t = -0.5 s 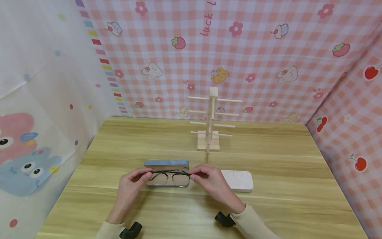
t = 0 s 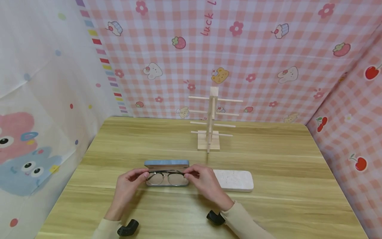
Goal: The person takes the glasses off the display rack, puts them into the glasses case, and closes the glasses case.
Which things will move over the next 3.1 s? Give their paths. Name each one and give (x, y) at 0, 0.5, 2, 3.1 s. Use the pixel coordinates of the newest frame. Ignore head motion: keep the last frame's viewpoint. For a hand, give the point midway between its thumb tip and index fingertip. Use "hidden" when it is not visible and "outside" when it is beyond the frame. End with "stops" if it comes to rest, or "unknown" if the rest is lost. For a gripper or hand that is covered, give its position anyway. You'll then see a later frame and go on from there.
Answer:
left hand: (149, 169) (151, 169) (153, 158) (152, 174)
right hand: (184, 173) (183, 170) (182, 157) (180, 173)

